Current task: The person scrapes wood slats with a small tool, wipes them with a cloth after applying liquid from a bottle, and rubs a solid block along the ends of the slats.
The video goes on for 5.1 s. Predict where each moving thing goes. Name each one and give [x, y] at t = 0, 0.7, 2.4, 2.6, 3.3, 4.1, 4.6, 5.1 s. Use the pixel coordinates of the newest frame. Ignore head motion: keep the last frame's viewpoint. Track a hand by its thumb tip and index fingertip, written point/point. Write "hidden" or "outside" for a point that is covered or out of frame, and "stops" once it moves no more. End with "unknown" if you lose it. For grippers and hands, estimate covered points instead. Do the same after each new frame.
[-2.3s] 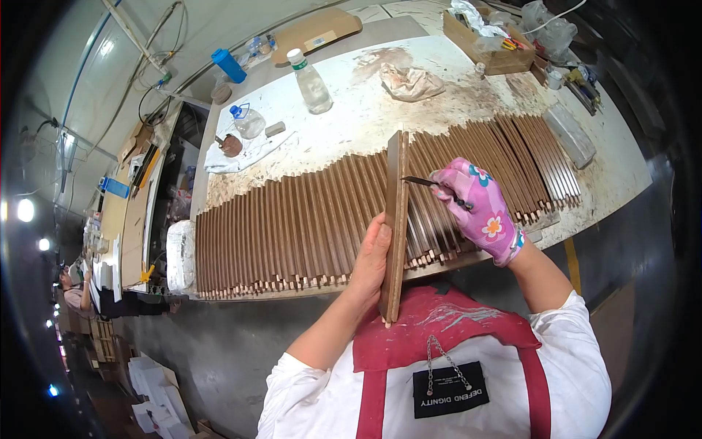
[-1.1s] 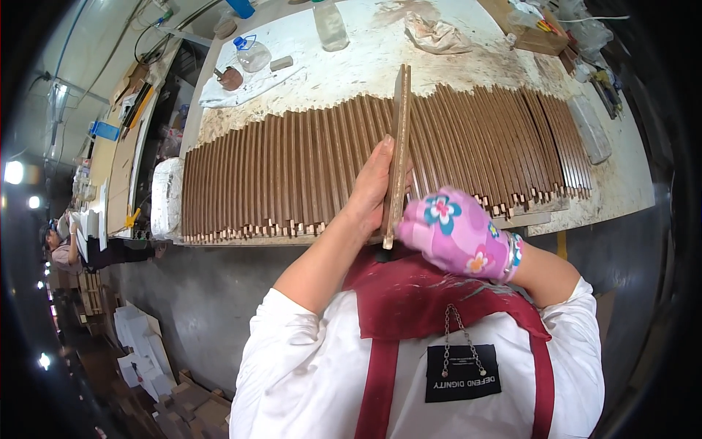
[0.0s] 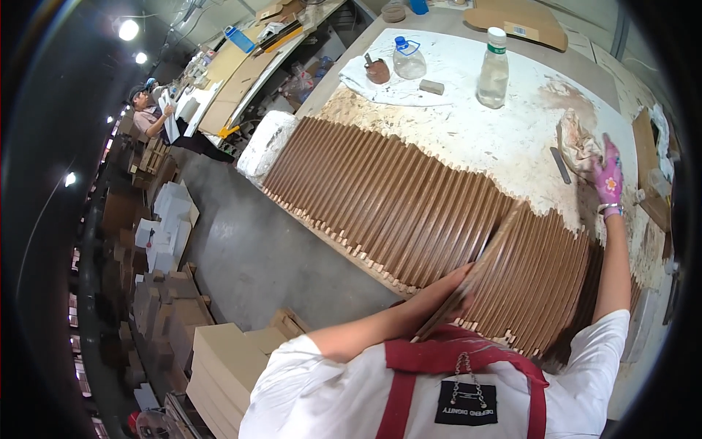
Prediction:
brown wooden slat: [474, 274] [454, 217] [447, 220] stops
stained beige cloth: [578, 143] [578, 143] [556, 228] [537, 225] [565, 254] [618, 104] [605, 221] [553, 202]
left hand: [473, 270]/[487, 283] [446, 221]/[438, 198] [522, 181]/[539, 198] [523, 161]/[532, 174] [498, 253]/[511, 245] unknown
right hand: [592, 155]/[605, 136] [589, 171]/[609, 153] [603, 227]/[601, 209] [597, 224]/[580, 213] [609, 280]/[612, 247] [624, 235]/[662, 195] unknown

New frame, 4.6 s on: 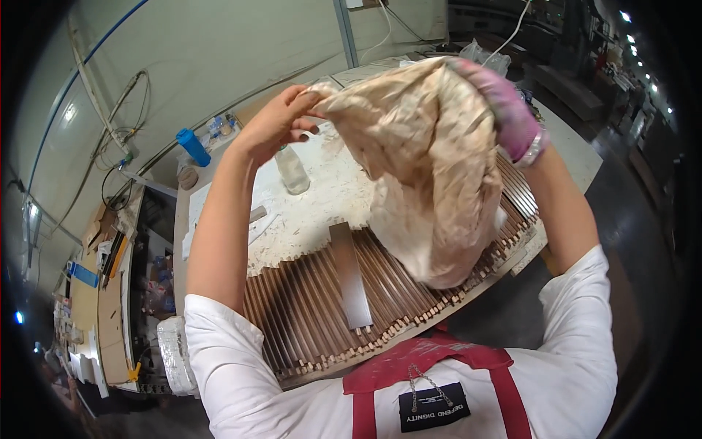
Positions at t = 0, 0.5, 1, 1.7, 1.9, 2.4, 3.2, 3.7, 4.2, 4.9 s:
stained beige cloth: [428, 159] [387, 194] [329, 211] [372, 228] [409, 228] [415, 204] [383, 228] [380, 234] [409, 240] [385, 237]
clear bottle with green label and white cap: [291, 168] [291, 168] [291, 168] [291, 168] [291, 164] [324, 159] [385, 196] [393, 204] [355, 189] [379, 207]
left hand: [317, 96]/[317, 96] [393, 208]/[394, 193] [302, 167]/[327, 150] [281, 187]/[255, 174] [293, 180]/[275, 165] [319, 187]/[305, 165] [331, 207]/[349, 188] [337, 209]/[356, 190] [327, 199]/[352, 180] [320, 215]/[343, 196]
right hand: [442, 70]/[430, 80] [400, 100]/[383, 90] [388, 196]/[372, 195] [413, 220]/[400, 219] [441, 216]/[420, 218] [430, 193]/[419, 191] [417, 219]/[408, 211] [411, 212]/[394, 215] [431, 217]/[411, 216] [413, 217]/[399, 218]

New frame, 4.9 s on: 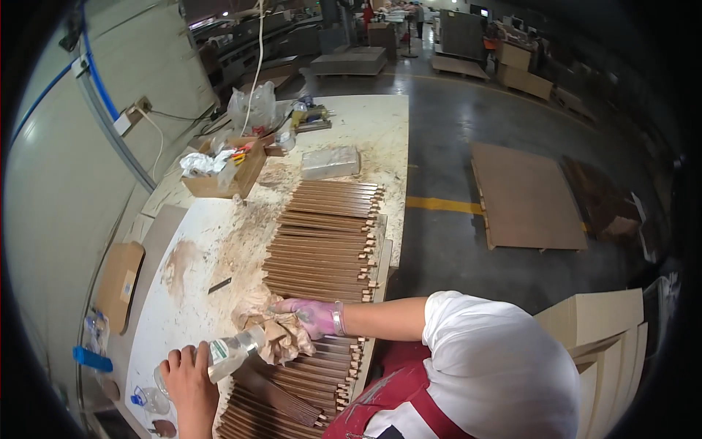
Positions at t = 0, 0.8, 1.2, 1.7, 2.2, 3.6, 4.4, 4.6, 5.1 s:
brown wooden slat: [274, 395] [274, 395] [274, 395] [274, 395] hidden [253, 412] [276, 398] [285, 405] [292, 408]
stained beige cloth: [274, 327] [276, 323] [277, 327] [217, 311] [243, 301] [214, 369] [231, 340] [255, 359] [251, 368]
clear bottle with green label and white cap: [216, 358] [178, 371] [184, 349] [179, 327] [170, 325] [169, 331] stops
left hand: [202, 373]/[201, 347] [193, 371]/[195, 346] [184, 366]/[185, 340] [191, 349]/[172, 328] [180, 333]/[161, 331] [289, 432]/[282, 426] [309, 433]/[313, 416] [316, 415]/[309, 410] [320, 413]/[302, 413]
right hand: [270, 308]/[261, 317] [276, 298]/[262, 308] [276, 302]/[266, 314] [211, 289]/[201, 302] [256, 276]/[242, 282] [223, 369]/[212, 371] [222, 333]/[209, 333] [248, 359]/[230, 352] [270, 376]/[263, 381]

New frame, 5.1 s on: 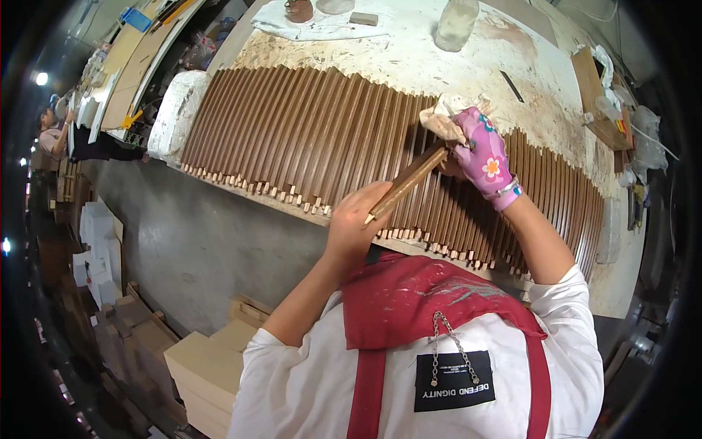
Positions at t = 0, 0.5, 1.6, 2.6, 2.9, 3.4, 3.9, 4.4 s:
brown wooden slat: [408, 182] [427, 158] [415, 175] [403, 182] [431, 156] [408, 172] [428, 156] [431, 151]
stained beige cloth: [450, 126] [500, 110] [439, 137] [416, 138] [380, 175] [431, 135] [516, 118] [635, 264]
left hand: [387, 208]/[385, 184] [388, 208]/[387, 182] [380, 215]/[378, 194] [383, 211]/[383, 201] [379, 202]/[379, 187] [384, 196]/[383, 186] [375, 191]/[372, 171] [382, 175]/[389, 144]
right hand: [440, 150]/[431, 139] [512, 105]/[502, 94] [441, 152]/[442, 132] [415, 158]/[408, 142] [391, 210]/[378, 181] [420, 173]/[417, 154] [518, 108]/[521, 102] [645, 272]/[646, 262]

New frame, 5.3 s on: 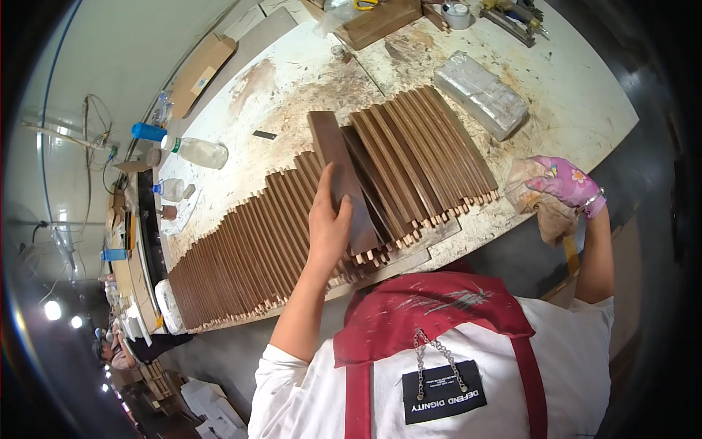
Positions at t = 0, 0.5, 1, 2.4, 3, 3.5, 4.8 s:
brown wooden slat: [342, 181] [355, 170] [373, 162] [384, 177] [401, 166] hidden hidden
stained beige cloth: [540, 198] [525, 173] [525, 176] [525, 184] [522, 154] [519, 154] [486, 243]
bunch of brown wooden slats: [428, 156] [428, 156] [428, 156] [436, 146] [442, 145] [446, 142] [444, 152]
left hand: [343, 197]/[326, 164] [364, 175]/[347, 146] [380, 169]/[359, 144] [395, 186]/[384, 166] [401, 196]/[388, 155] [446, 161]/[442, 127] [434, 89]/[414, 87]
right hand: [530, 182]/[528, 166] [518, 160]/[512, 148] [516, 161]/[509, 150] [495, 167]/[486, 148] [489, 171]/[479, 150] [484, 169]/[476, 149] [499, 214]/[489, 207]

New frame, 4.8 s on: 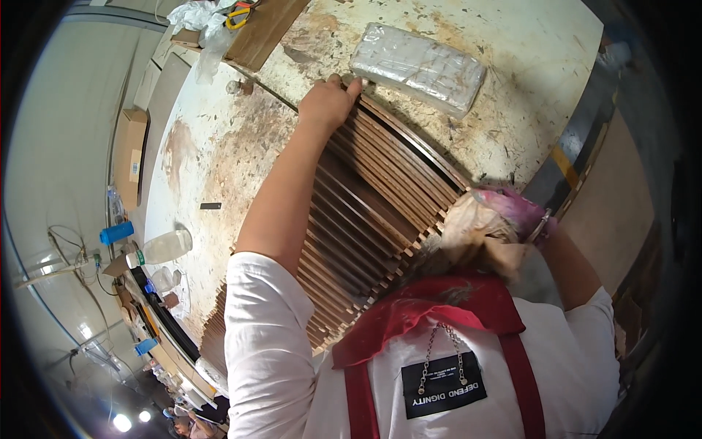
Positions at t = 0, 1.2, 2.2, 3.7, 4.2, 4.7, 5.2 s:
stained beige cloth: [477, 233] [497, 239] [509, 149] [415, 149] [380, 104] [356, 124] [377, 157]
bunch of brown wooden slats: [397, 159] [398, 155] [378, 176] stops
left hand: [359, 80]/[336, 83] [343, 92]/[329, 82] [369, 64]/[346, 36] [408, 163]/[414, 133] [369, 105]/[355, 80] [381, 120]/[382, 83] [393, 114]/[386, 80]
right hand: [483, 198]/[469, 188] [492, 216]/[477, 201] [486, 104]/[489, 81] [421, 209]/[451, 150] [429, 205]/[459, 145] [373, 147]/[355, 124] [422, 177]/[396, 160]

